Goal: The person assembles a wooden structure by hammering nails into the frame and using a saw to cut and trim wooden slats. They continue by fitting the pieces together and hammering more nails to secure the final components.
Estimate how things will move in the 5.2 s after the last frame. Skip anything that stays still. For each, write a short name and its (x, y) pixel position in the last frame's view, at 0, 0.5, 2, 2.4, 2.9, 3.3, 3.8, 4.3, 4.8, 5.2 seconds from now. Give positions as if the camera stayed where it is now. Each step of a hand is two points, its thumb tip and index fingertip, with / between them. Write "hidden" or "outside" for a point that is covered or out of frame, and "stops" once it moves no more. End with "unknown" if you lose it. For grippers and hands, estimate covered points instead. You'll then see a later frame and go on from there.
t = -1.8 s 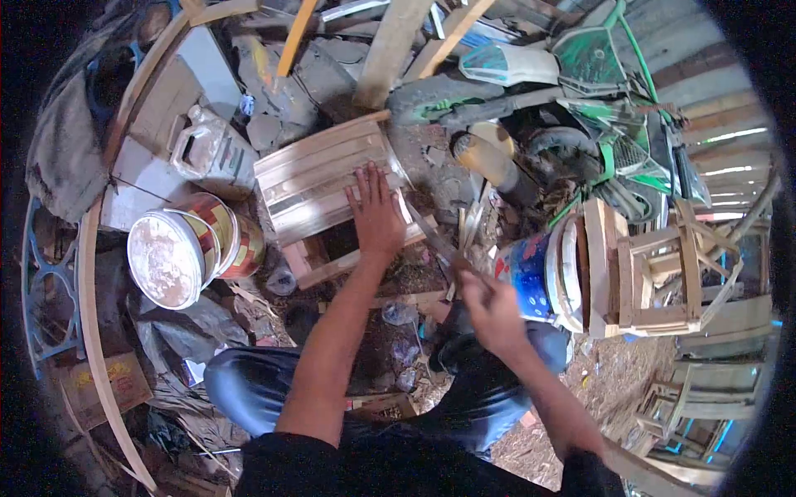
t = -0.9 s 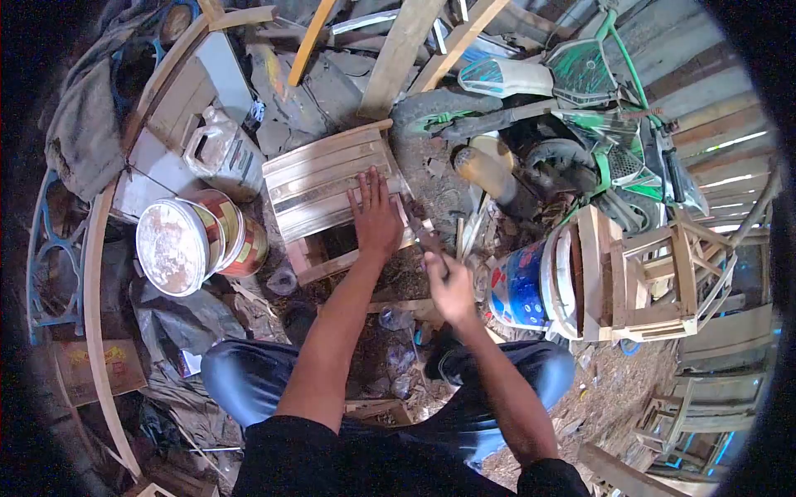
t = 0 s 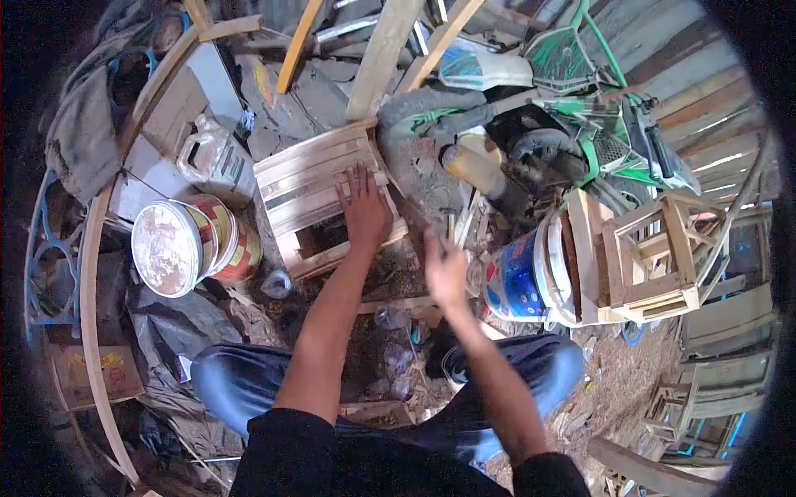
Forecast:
hand saw: (413, 216) (413, 217) (419, 267) (426, 270) (435, 242) (425, 226) (429, 233) (413, 224) (409, 249) (417, 238)
left hand: (380, 193)/(366, 168) (386, 244)/(385, 229) (377, 203)/(354, 181) (378, 197)/(353, 176) (376, 190)/(355, 168) (388, 232)/(390, 212) (389, 233)/(393, 220) (386, 187)/(361, 165) stops
right hand: (432, 230)/(434, 237) (445, 250)/(432, 267) (422, 299)/(424, 301) (451, 320)/(446, 345) (465, 291)/(461, 305) (444, 260)/(444, 273) (449, 281)/(448, 289) (435, 270)/(431, 287) (433, 304)/(437, 283) (449, 269)/(451, 281)

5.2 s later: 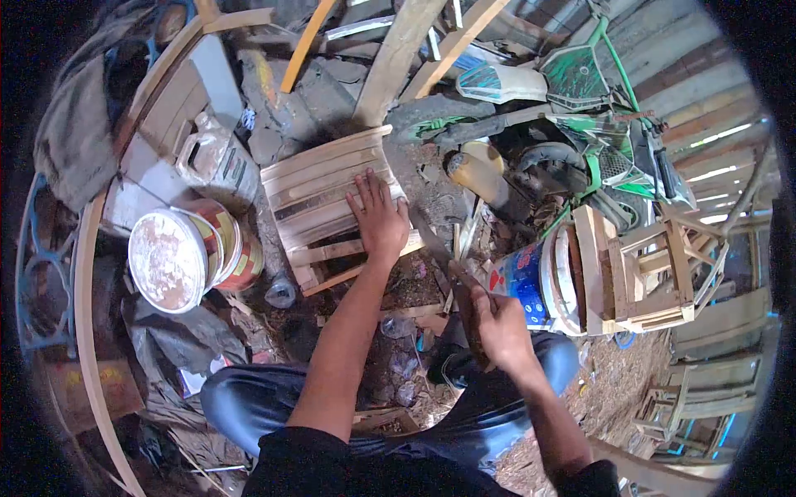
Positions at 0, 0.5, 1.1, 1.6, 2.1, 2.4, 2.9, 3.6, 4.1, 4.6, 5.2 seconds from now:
hand saw: (445, 258) (429, 212) (430, 217) (449, 263) (419, 225) (469, 233) (441, 189) hidden hidden (442, 228) (442, 228)
pale wooden slat: (338, 225) (337, 224) (339, 221) (343, 226) (340, 222) (340, 220) (358, 219) (343, 225) (346, 242) (344, 234) (343, 230)
left hand: (402, 200)/(381, 179) (400, 198)/(380, 179) (400, 196)/(379, 175) (400, 198)/(379, 177) (400, 199)/(381, 175) (393, 194)/(378, 177) (312, 225)/(301, 217) (282, 252)/(270, 249) (285, 266)/(276, 262) (279, 256)/(279, 251) (284, 253)/(282, 252)
right hand: (479, 291)/(476, 300) (439, 218)/(454, 242) (465, 253)/(467, 275) (494, 298)/(490, 317) (432, 245)/(441, 266) (483, 220)/(484, 250) (435, 224)/(436, 215) (404, 211)/(404, 205) (410, 225)/(412, 217) (408, 227)/(410, 216) (406, 214)/(408, 207)

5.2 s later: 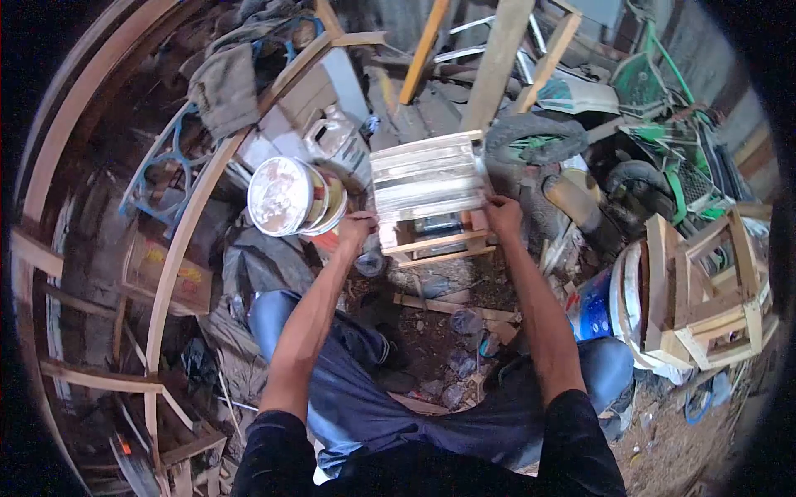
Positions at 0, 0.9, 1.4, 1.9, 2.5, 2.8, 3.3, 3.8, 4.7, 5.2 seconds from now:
wooden-handled hammer: (539, 274) (539, 274) (539, 274) (539, 274) (539, 274) (539, 274) (535, 281) (539, 277) (384, 274) (377, 253)
left hand: (376, 216)/(375, 216) (382, 219)/(379, 219) (378, 217)/(374, 216) (376, 219)/(375, 217) (372, 213)/(373, 218) (462, 227)/(463, 222) (530, 301)/(522, 301) (511, 300)/(509, 290) (353, 286)/(355, 282) (364, 263)/(369, 262)
right hand: (485, 202)/(489, 198) (483, 200)/(491, 197) (482, 203)/(490, 200) (483, 204)/(488, 201) (504, 201)/(509, 198) (550, 257)/(549, 258) (535, 297)/(536, 295) (535, 276)/(535, 294) (380, 292)/(385, 283) (382, 271)/(381, 263)

